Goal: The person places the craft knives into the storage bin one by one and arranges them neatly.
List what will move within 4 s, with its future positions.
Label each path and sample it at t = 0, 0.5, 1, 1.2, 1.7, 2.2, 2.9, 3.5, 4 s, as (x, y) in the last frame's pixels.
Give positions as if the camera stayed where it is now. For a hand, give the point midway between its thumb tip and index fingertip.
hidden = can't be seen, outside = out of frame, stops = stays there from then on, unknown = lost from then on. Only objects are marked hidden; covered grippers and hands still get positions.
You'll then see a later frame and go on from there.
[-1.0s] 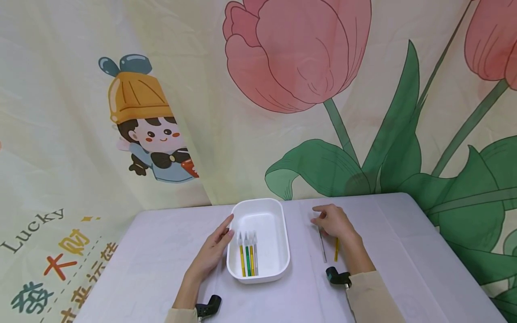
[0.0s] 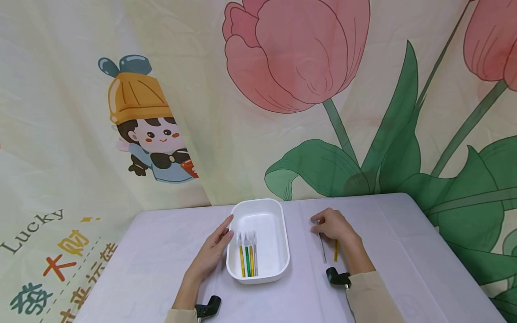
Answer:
silver craft knife: (322, 243) (323, 243) (322, 243) (322, 242) (317, 239) (314, 236) (311, 232) (306, 231) (306, 230)
right hand: (297, 223) (298, 225) (299, 224) (299, 223) (295, 219) (292, 218) (289, 211) (283, 211) (283, 210)

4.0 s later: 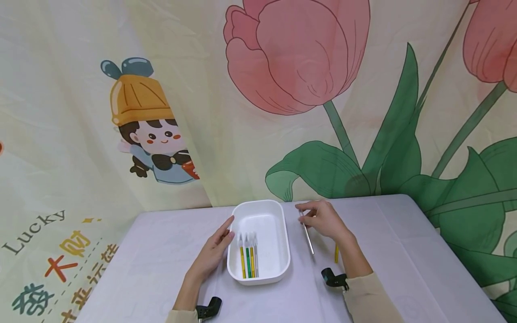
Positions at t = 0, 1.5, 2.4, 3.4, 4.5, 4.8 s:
silver craft knife: (307, 231) (283, 233) (269, 237) (262, 245) (258, 255) (258, 255)
right hand: (283, 212) (263, 213) (250, 218) (245, 228) (241, 239) (241, 241)

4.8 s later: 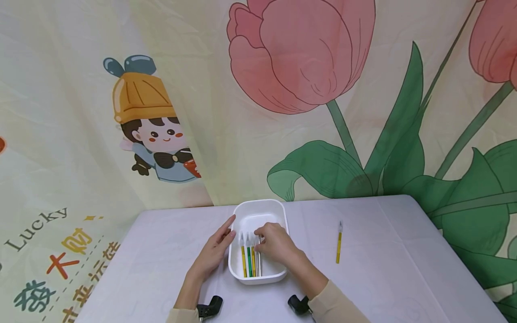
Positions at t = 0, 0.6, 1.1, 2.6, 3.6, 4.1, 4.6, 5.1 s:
right hand: (242, 240) (242, 241) (242, 244) (242, 227) (266, 210) (280, 204) (293, 202) (299, 201)

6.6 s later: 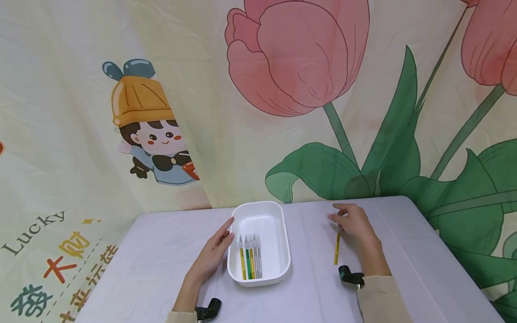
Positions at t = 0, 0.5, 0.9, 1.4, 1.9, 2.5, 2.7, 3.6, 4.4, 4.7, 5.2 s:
gold craft knife: (337, 244) (337, 244) (337, 244) (338, 243) (336, 243) (335, 242) (337, 243) (337, 244) (327, 238) (320, 236) (313, 234)
right hand: (316, 210) (319, 213) (319, 216) (318, 218) (316, 222) (314, 225) (315, 225) (316, 225) (307, 216) (301, 215) (293, 212)

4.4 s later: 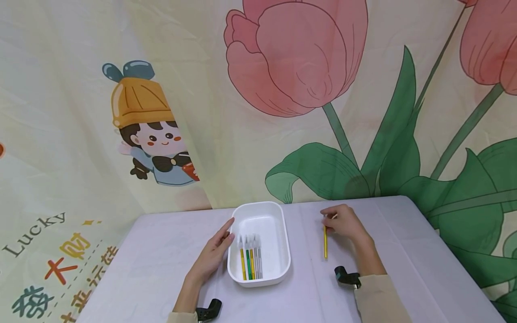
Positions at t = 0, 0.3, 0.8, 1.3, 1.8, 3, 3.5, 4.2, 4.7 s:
gold craft knife: (326, 238) (320, 236) (312, 234) (305, 232) (299, 234) (287, 234) (278, 235) (272, 241) (269, 245)
right hand: (307, 217) (301, 215) (293, 213) (287, 211) (279, 212) (268, 210) (260, 212) (254, 217) (249, 221)

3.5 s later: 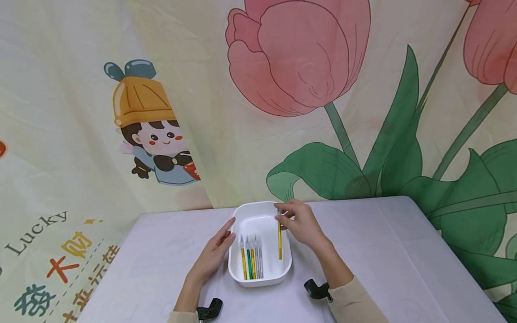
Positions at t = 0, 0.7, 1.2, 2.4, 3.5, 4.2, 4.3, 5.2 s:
gold craft knife: (279, 235) (273, 240) (270, 245) (262, 254) stops
right hand: (261, 212) (255, 217) (250, 221) (243, 231) (244, 237) stops

